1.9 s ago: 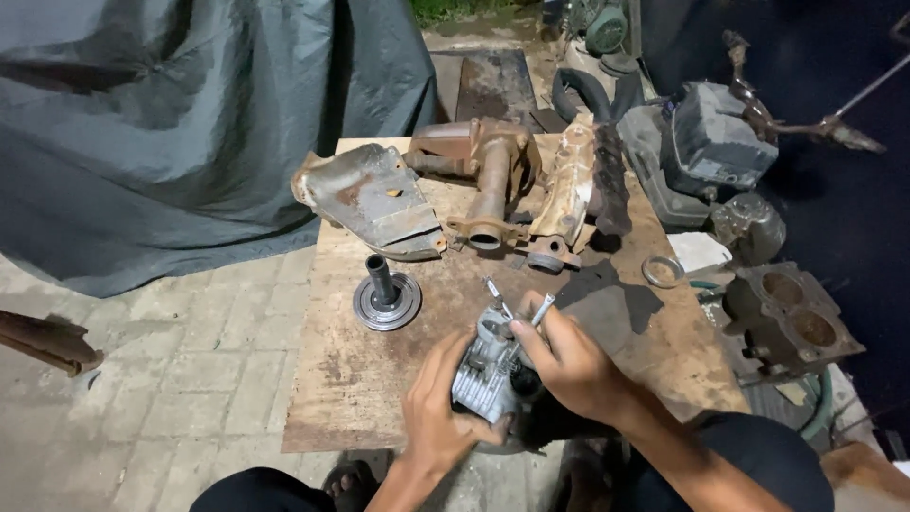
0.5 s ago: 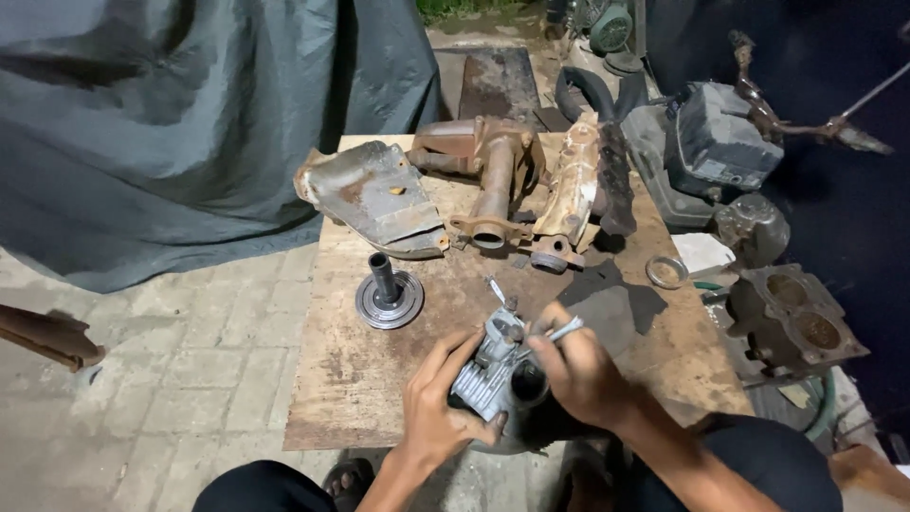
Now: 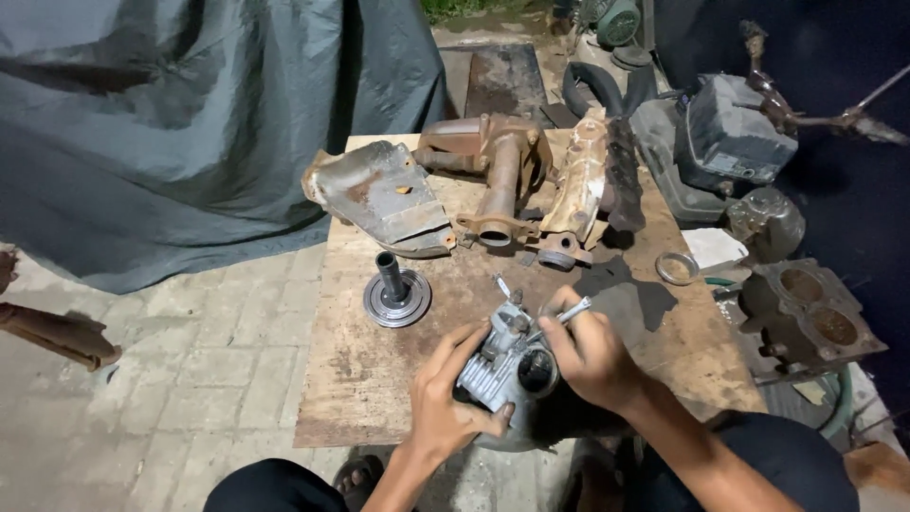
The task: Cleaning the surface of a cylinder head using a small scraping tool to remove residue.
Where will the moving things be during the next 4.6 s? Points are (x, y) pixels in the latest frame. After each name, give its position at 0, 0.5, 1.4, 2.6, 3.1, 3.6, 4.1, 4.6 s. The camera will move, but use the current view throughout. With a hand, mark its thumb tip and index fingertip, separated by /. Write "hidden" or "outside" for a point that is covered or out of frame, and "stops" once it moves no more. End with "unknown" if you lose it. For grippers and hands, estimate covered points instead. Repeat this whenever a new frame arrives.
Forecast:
small silver scraping tool: (555, 321) (568, 317) (562, 322) (571, 311) (566, 309) (563, 324) (556, 341) (570, 311)
left hand: (520, 415)/(485, 326) (519, 430)/(488, 326) (519, 408)/(489, 325) (527, 423)/(496, 326) (523, 436)/(497, 327) (511, 443)/(495, 328) (525, 442)/(495, 328) (529, 425)/(496, 329)
right hand: (545, 321)/(548, 333) (557, 311)/(559, 326) (553, 318)/(561, 336) (563, 304)/(557, 333) (562, 303)/(554, 323) (557, 319)/(550, 338) (550, 335)/(546, 353) (572, 301)/(563, 327)

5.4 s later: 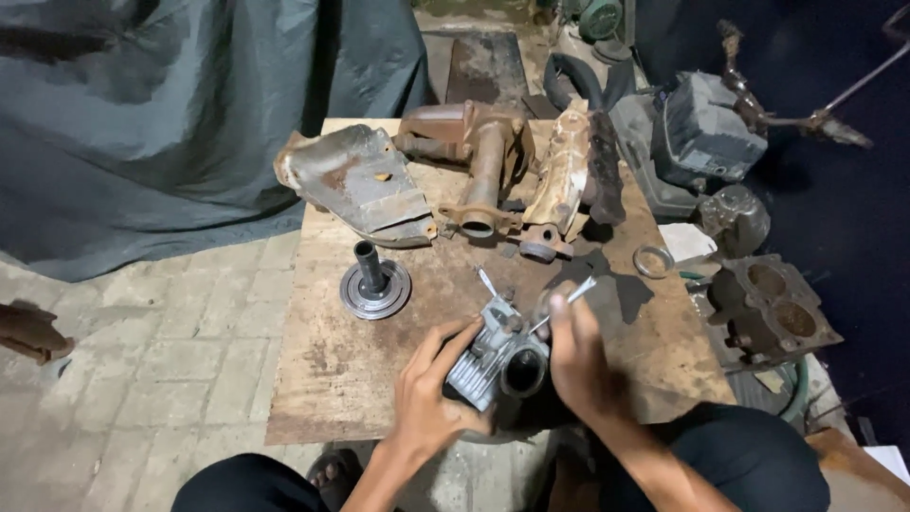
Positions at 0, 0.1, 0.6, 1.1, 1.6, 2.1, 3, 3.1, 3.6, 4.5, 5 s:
small silver scraping tool: (560, 306) (553, 319) (542, 323) (562, 303) (540, 323) (547, 334) (544, 329) (545, 324) (547, 314) (555, 342) (567, 316)
right hand: (559, 301)/(540, 320) (552, 315)/(535, 333) (536, 322)/(529, 343) (565, 295)/(548, 316) (534, 322)/(529, 347) (545, 329)/(527, 342) (545, 323)/(532, 345) (544, 324)/(526, 339) (547, 313)/(532, 332) (547, 338)/(531, 355) (562, 284)/(557, 318)

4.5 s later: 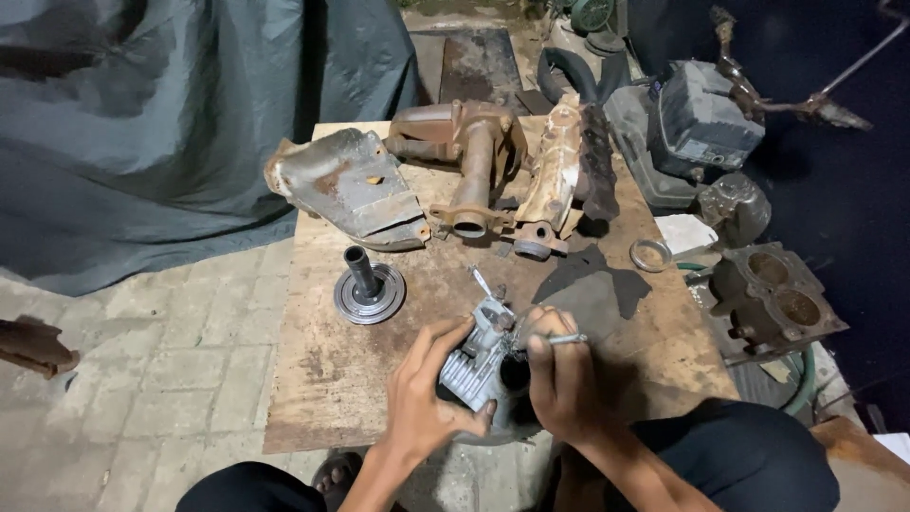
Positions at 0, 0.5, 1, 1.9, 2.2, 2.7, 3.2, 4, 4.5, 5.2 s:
small silver scraping tool: (547, 341) (559, 314) (547, 309) (545, 311) (552, 302) (541, 313) (537, 319) (545, 316) (533, 344) (541, 322)
left hand: (503, 420)/(471, 323) (502, 412)/(473, 323) (483, 433)/(469, 324) (495, 407)/(472, 323) (492, 408)/(473, 325) (495, 409)/(472, 325) (481, 444)/(470, 326) (490, 402)/(472, 328) (503, 408)/(473, 327) (499, 404)/(474, 329)
right hand: (537, 338)/(524, 355) (552, 282)/(549, 317) (537, 271)/(550, 309) (541, 312)/(539, 322) (549, 297)/(545, 315) (540, 310)/(532, 326) (536, 322)/(522, 330) (543, 317)/(536, 325) (529, 346)/(527, 360) (539, 328)/(535, 332)

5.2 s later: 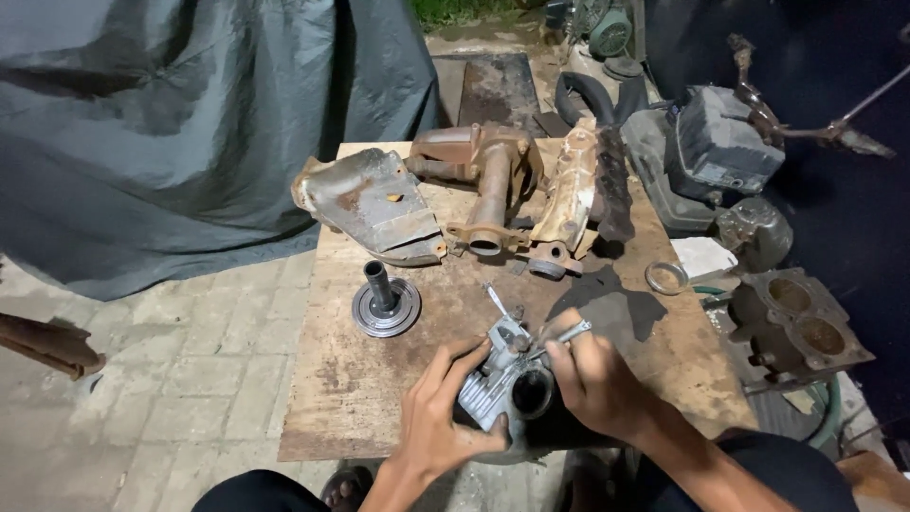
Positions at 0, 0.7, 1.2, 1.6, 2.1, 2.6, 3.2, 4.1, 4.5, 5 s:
small silver scraping tool: (555, 341) (563, 326) (597, 351) (574, 362) (561, 329) (596, 307) (601, 353) (571, 345) (548, 354) (570, 336)
left hand: (511, 422)/(488, 346) (508, 422)/(487, 348) (530, 423)/(488, 341) (537, 425)/(483, 343) (538, 424)/(483, 331) (515, 427)/(479, 327) (515, 442)/(487, 338) (523, 440)/(489, 344) (505, 451)/(478, 337) (515, 463)/(482, 344)
right hand: (552, 347)/(548, 352) (558, 333)/(565, 325) (594, 336)/(600, 364) (566, 358)/(562, 377) (546, 315)/(551, 341) (593, 293)/(572, 306) (603, 316)/(576, 350) (564, 331)/(574, 351) (531, 342)/(534, 367) (557, 323)/(571, 346)

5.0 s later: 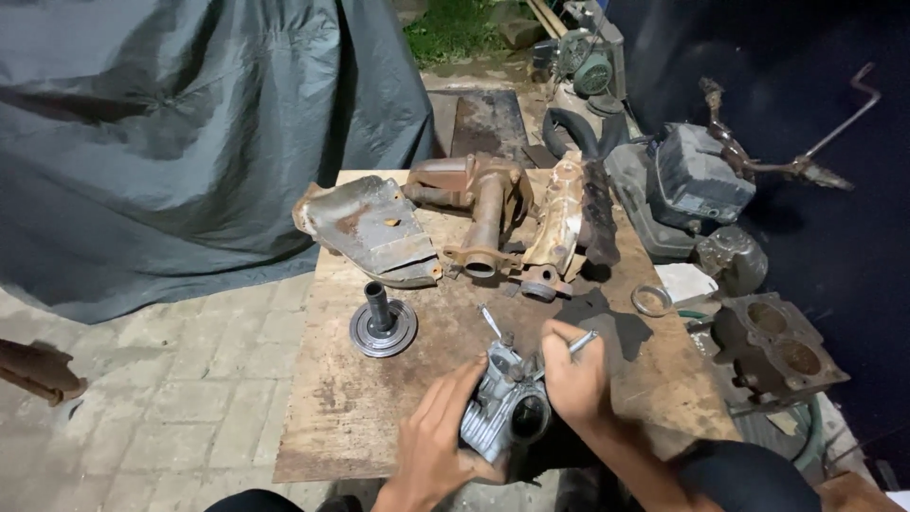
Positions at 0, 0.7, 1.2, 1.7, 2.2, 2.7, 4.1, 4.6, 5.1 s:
small silver scraping tool: (564, 354) (572, 335) (555, 346) (557, 349) (547, 372) (562, 370) (555, 347) (565, 345) (562, 357)
right hand: (552, 343)/(566, 363) (559, 324)/(551, 355) (547, 325)/(536, 361) (547, 323)/(539, 355) (529, 351)/(544, 386) (541, 350)/(564, 389) (544, 320)/(548, 368) (550, 329)/(552, 366) (561, 353)/(546, 368)

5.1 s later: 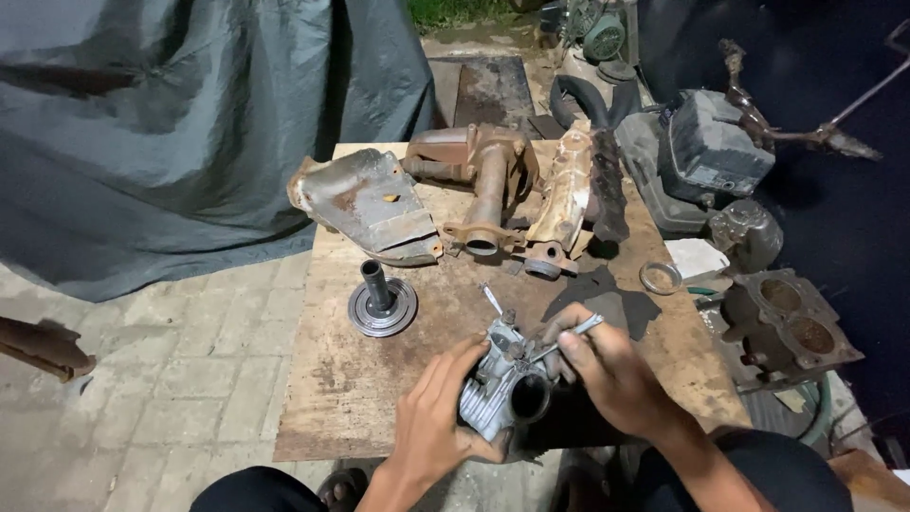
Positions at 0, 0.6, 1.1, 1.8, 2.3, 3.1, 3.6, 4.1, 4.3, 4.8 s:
small silver scraping tool: (563, 338) (544, 375) (575, 334) (579, 350) (543, 362) (538, 407) (552, 411) (578, 390) (565, 409) (585, 345)
left hand: (503, 461)/(485, 346) (506, 463)/(486, 348) (509, 461)/(489, 349) (530, 451)/(491, 345) (529, 436)/(484, 344) (519, 426)/(479, 347) (527, 444)/(489, 355) (520, 436)/(489, 356) (519, 436)/(488, 355) (517, 424)/(482, 343)
right hand: (562, 334)/(547, 350) (529, 379)/(526, 401) (571, 342)/(566, 335) (559, 315)/(565, 359) (510, 342)/(505, 363) (506, 383)/(522, 400) (525, 381)/(537, 406) (552, 364)/(564, 383) (541, 372)/(542, 391) (550, 316)/(563, 355)

